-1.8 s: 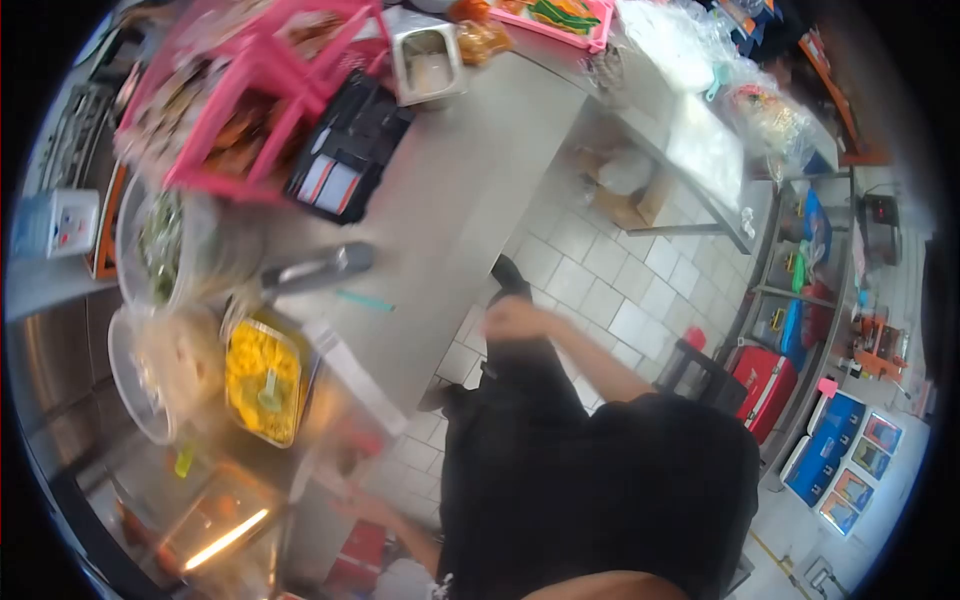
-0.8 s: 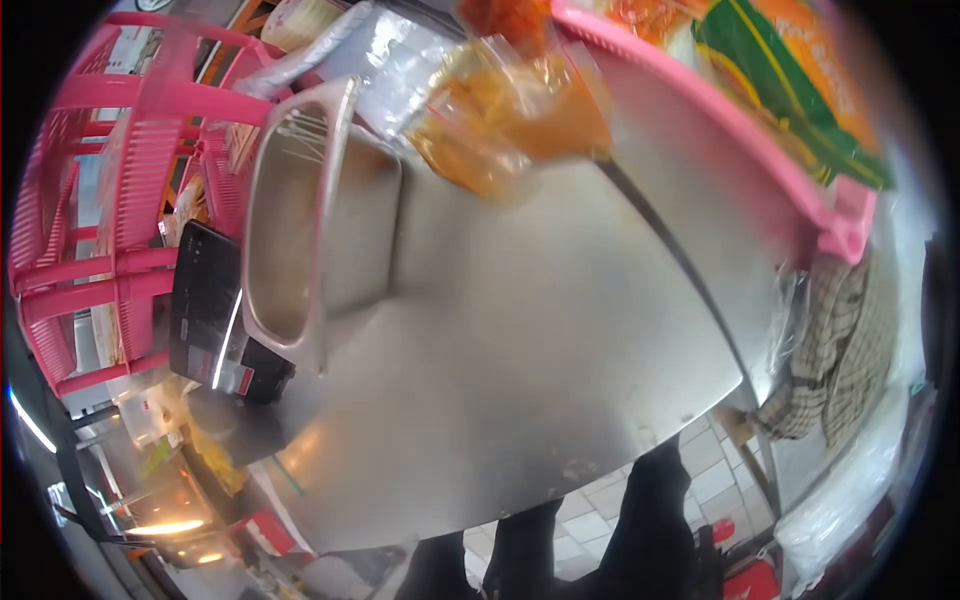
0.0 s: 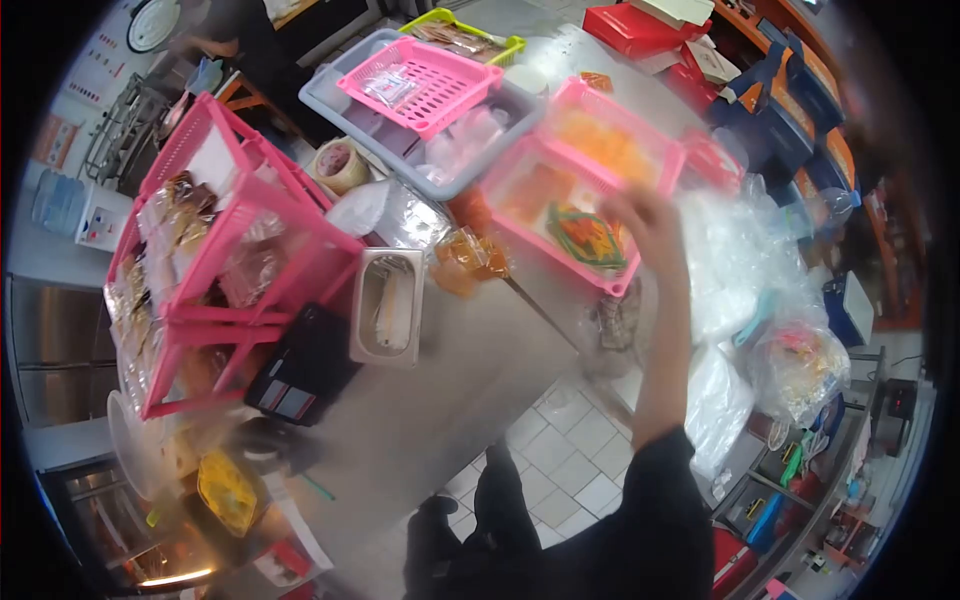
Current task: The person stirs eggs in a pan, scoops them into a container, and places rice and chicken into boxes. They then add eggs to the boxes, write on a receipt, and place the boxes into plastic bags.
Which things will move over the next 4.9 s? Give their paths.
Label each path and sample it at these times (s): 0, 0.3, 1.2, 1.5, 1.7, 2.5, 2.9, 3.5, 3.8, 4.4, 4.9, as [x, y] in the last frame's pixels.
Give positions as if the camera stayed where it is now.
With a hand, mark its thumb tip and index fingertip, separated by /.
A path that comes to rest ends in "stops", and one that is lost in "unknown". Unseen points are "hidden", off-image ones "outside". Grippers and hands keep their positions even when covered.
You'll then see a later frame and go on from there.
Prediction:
orange sauce packet: [528, 195] [533, 198] [316, 555] [259, 568] [275, 552] [275, 552] [275, 552] [275, 552] hidden hidden hidden
teal pen: [318, 486] [318, 486] [318, 486] [318, 486] [318, 486] [312, 550] [307, 547] [276, 517] stops
long white receipt: [302, 528] [302, 528] [302, 528] [302, 528] [302, 528] [297, 521] [295, 521] [296, 530] [284, 543] stops
left hand: [424, 497]/[426, 499] [412, 513]/[416, 515] [375, 588]/[380, 584] [307, 598]/[308, 594] [285, 592]/[283, 585] [340, 581]/[322, 564] [339, 581]/[323, 565] [290, 584]/[287, 577] [267, 568]/[260, 562] [269, 568]/[262, 556] [245, 578]/[237, 575]
right hand: [608, 220]/[599, 223] [540, 197]/[543, 185] [292, 557]/[298, 554] [257, 588]/[252, 580] [295, 571]/[290, 561] [306, 546]/[307, 540] [303, 543]/[303, 537] [295, 557]/[293, 547] [285, 572]/[284, 565] [291, 577]/[292, 571] [303, 576]/[305, 569]

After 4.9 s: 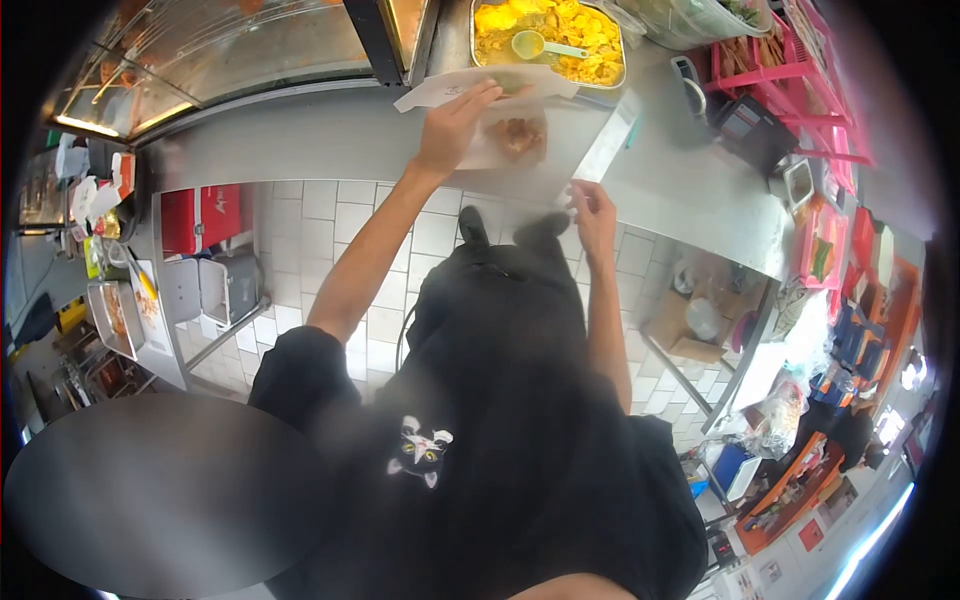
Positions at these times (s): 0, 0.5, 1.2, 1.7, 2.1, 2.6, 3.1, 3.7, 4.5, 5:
red takeout box: [497, 132] [485, 120] [490, 126] [484, 133] [494, 137] [493, 152] [487, 145] [505, 133] [517, 129] [518, 129]
left hand: [483, 104]/[498, 89] [492, 112]/[501, 110] [431, 86]/[425, 68] [454, 136]/[433, 113] [444, 108]/[432, 127] [448, 135]/[435, 126] [458, 165]/[495, 136] [519, 168]/[512, 121] [544, 155]/[518, 112] [544, 156]/[518, 110]
right hand: [574, 188]/[570, 184] [571, 192]/[567, 188] [576, 89]/[582, 77] [514, 142]/[539, 119] [548, 115]/[553, 120] [534, 148]/[543, 142] [513, 177]/[494, 143] [704, 110]/[716, 113] [627, 158]/[629, 160] [547, 152]/[571, 150]

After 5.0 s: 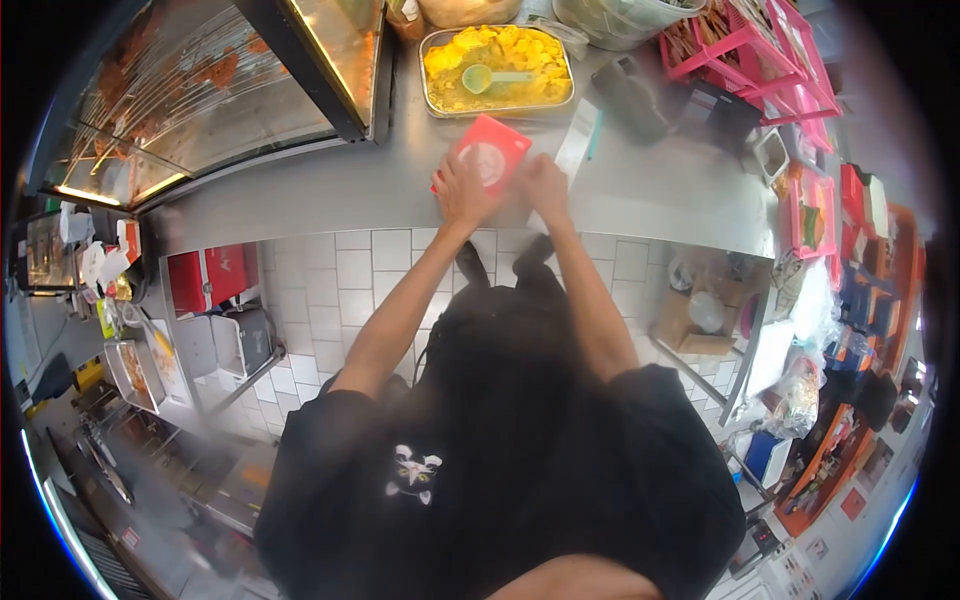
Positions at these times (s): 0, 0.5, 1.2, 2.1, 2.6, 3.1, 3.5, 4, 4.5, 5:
red takeout box: [483, 160] [524, 160] [542, 174] stops
clear plastic bag: hidden hidden [759, 353] [809, 320] [801, 257] [733, 260] [707, 214] [677, 231] [720, 197] [717, 225]
left hand: [507, 183]/[475, 145] [544, 198]/[539, 142] [595, 226]/[588, 212] [754, 242]/[759, 187] [778, 267]/[773, 270] [740, 267]/[732, 261] [659, 197]/[649, 186] [697, 193]/[694, 178] [694, 159]/[711, 129] [662, 201]/[667, 165]
right hand: [510, 179]/[532, 173] [669, 244]/[670, 242] [748, 360]/[750, 365] [815, 326]/[814, 323] [842, 264]/[836, 255] [739, 258]/[741, 256] [756, 221]/[761, 227] [717, 228]/[722, 216] [770, 215]/[776, 185] [744, 272]/[745, 265]

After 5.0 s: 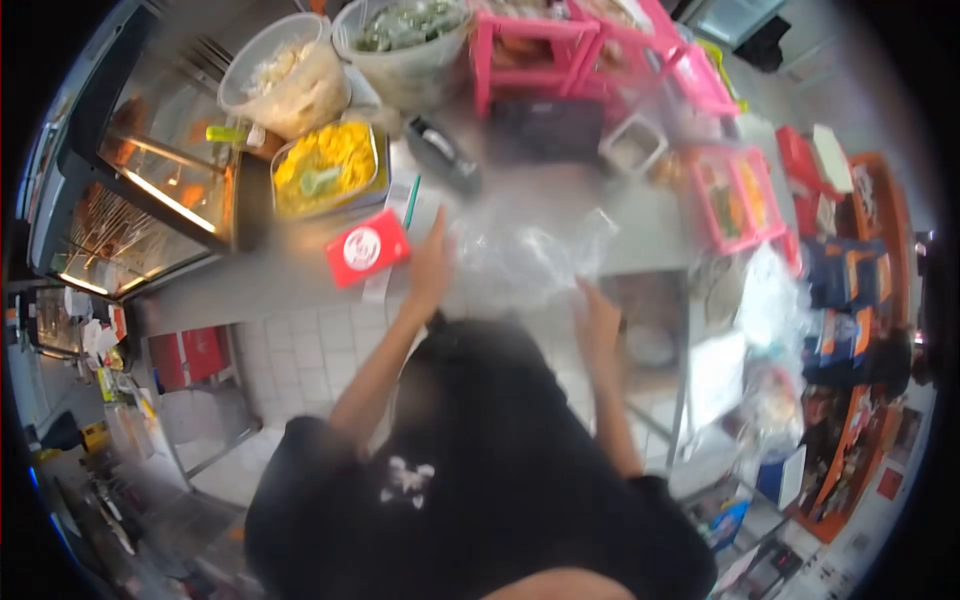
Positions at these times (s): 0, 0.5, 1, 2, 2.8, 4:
red takeout box: [367, 247] [367, 247] [367, 247] [372, 216] [448, 178] [463, 167]
clear plastic bag: [525, 252] [517, 291] [498, 229] [523, 214] stops
small translucent pinkish packet: hidden hidden hidden hidden [731, 121] [685, 111]
left hand: [449, 247]/[446, 210] [430, 280]/[439, 273] [468, 218]/[461, 216] [367, 249]/[361, 185] [451, 215]/[439, 135] [455, 206]/[462, 131]
right hand: [575, 295]/[582, 286] [605, 291]/[597, 285] [525, 243]/[518, 217] [698, 142]/[701, 151] [739, 118]/[742, 121] [685, 135]/[687, 130]

